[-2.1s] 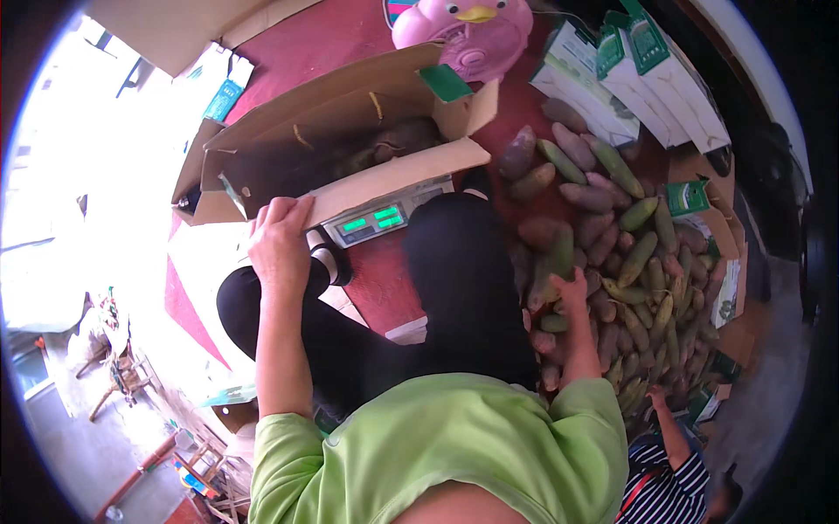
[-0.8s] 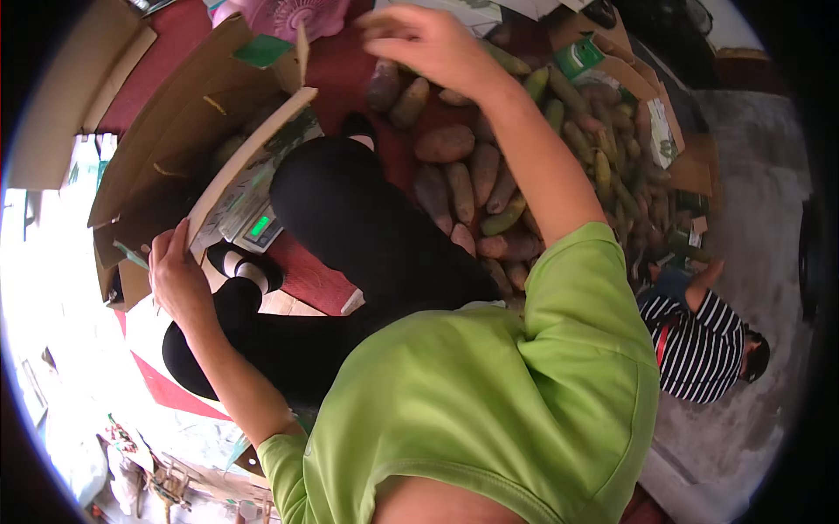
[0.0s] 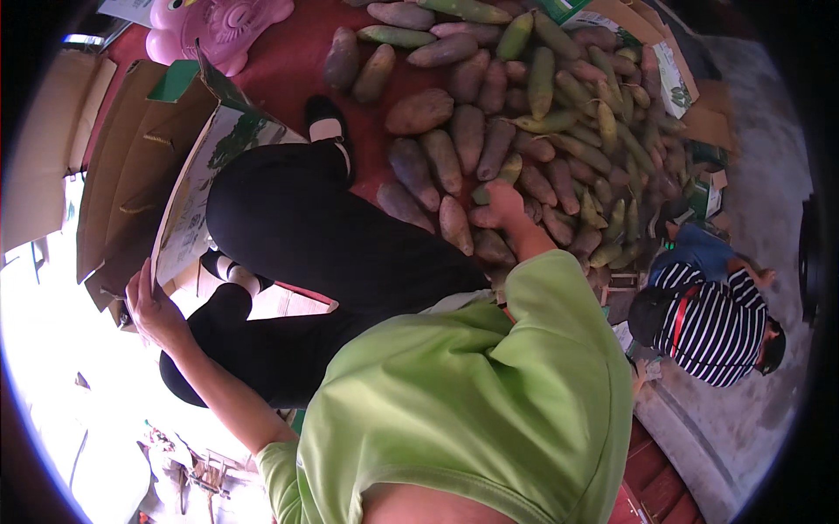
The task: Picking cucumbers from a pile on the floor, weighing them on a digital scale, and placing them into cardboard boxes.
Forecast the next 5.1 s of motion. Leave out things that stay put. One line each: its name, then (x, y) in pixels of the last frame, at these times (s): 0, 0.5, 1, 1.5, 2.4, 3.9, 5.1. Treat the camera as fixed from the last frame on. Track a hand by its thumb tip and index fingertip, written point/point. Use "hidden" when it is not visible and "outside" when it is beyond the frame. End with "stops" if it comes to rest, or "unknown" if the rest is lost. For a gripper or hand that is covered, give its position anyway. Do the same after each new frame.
green cucumber: (498, 181) (508, 177) (494, 166) (470, 149) hidden hidden (139, 263)
tapered yellow-green cucumber: (544, 122) (544, 122) (544, 122) (544, 122) (544, 122) (557, 121) (528, 129)
open cardboard box with rope handles: (164, 183) (166, 192) (155, 192) (149, 201) (143, 210) (175, 179) (148, 197)
left hand: (153, 284)/(145, 261) (157, 291)/(149, 262) (164, 284)/(156, 261) (170, 288)/(161, 263) (161, 285)/(155, 260) (157, 294)/(147, 263) (165, 286)/(157, 265)
right hand: (489, 201)/(491, 190) (484, 205)/(477, 194) (506, 202)/(495, 185) (499, 135)/(509, 105) (98, 239)/(81, 210) (509, 130)/(508, 124) (564, 107)/(563, 105)

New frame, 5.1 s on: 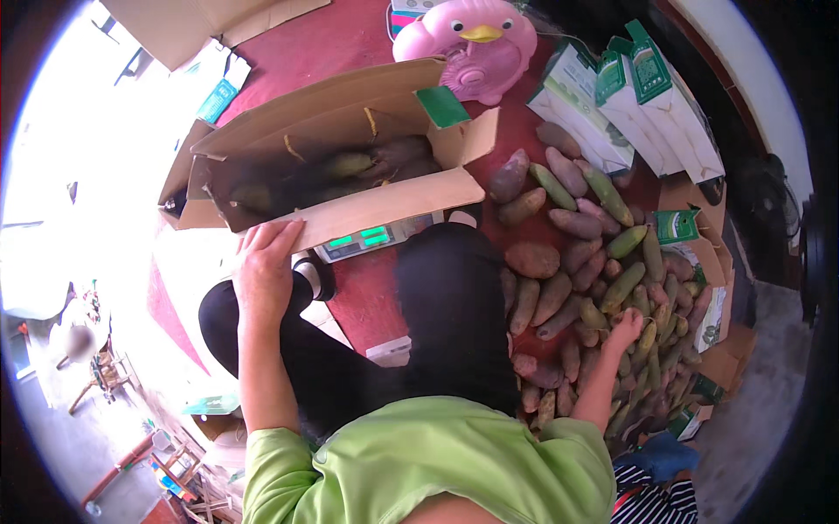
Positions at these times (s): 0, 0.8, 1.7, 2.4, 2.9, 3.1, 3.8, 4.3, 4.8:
tapered yellow-green cucumber: (596, 316) (590, 289) (605, 275) (410, 87) hidden hidden hidden hidden (366, 176)
open cardboard box with rope handles: (338, 160) (358, 164) (346, 148) (332, 157) (329, 153) (354, 164) (348, 162) (360, 162) (348, 154)
left hand: (286, 241)/(297, 219) (268, 236)/(286, 209) (290, 250)/(302, 221) (295, 246)/(309, 222) (283, 235)/(296, 213) (278, 230)/(291, 209) (267, 223)/(269, 203) (271, 229)/(275, 205) (286, 248)/(290, 221)
right hand: (629, 312)/(629, 310) (581, 312)/(593, 308) (589, 283)/(610, 269) (382, 157)/(393, 70) (353, 177)/(350, 138) (514, 195)/(520, 176) (583, 309)/(592, 313) (607, 292)/(619, 302) (603, 287)/(607, 295)

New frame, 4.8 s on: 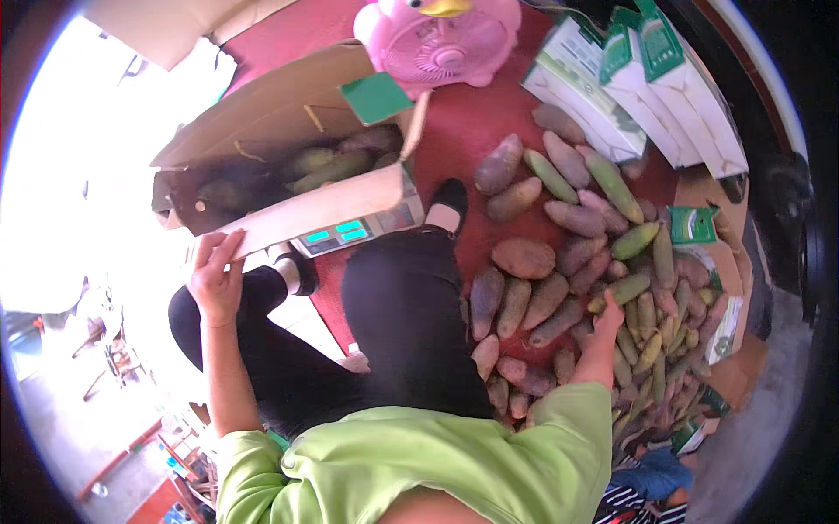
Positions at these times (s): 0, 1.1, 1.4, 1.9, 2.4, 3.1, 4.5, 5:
long green cucumber: (621, 291) (183, 174) (212, 188) hidden hidden hidden hidden (245, 220)
reddish-brown cucumber: hidden hidden hidden hidden hidden (569, 371) (587, 337) (612, 302)
open cardboard box with rope handles: (295, 157) (256, 176) (259, 178) (277, 192) (290, 178) (299, 155) (293, 179) (263, 195)
left hand: (239, 256)/(238, 230) (255, 256)/(258, 238) (254, 251)/(257, 237) (248, 244)/(252, 229) (230, 237)/(230, 220) (188, 220)/(194, 204) (199, 234)/(200, 219) (219, 240)/(216, 226)
right hand: (609, 292)/(614, 300) (398, 173)/(379, 96) (298, 164)/(283, 110) (569, 227)/(575, 202) (562, 344)/(570, 337) (504, 377)/(508, 371) (565, 369)/(585, 352) (608, 326)/(645, 312)

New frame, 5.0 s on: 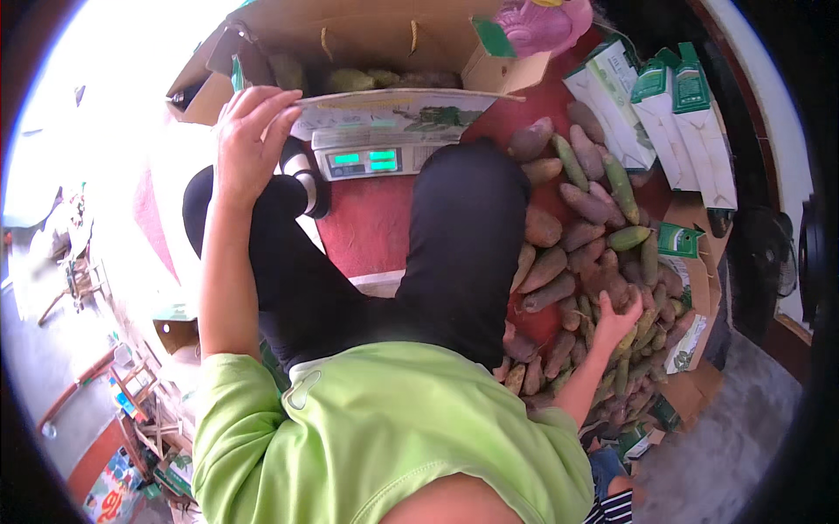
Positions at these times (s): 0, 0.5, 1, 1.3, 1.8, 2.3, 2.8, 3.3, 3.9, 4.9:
reddish-brown cucumber: (606, 278) (571, 77) (419, 69) stops
open cardboard box with rope handles: (367, 79) (354, 70) (361, 70) (365, 78) (382, 80) (352, 85) (359, 77) (380, 66) (380, 65) (364, 69)
left hand: (295, 110)/(295, 96) (306, 126)/(302, 118) (293, 118)/(294, 109) (298, 106)/(300, 95) (300, 100)/(301, 89) (274, 111)/(276, 102) (278, 106)/(282, 95) (268, 99)/(277, 87) (262, 101)/(269, 90) (246, 104)/(254, 93)
right hand: (605, 293)/(636, 288) (604, 117)/(654, 70) (564, 138)/(583, 121) (535, 244)/(540, 236) (495, 281)/(495, 278) (484, 281)/(486, 279) (483, 281)/(484, 279) (477, 283)/(479, 283) (473, 284)/(479, 281) (562, 111)/(566, 103)

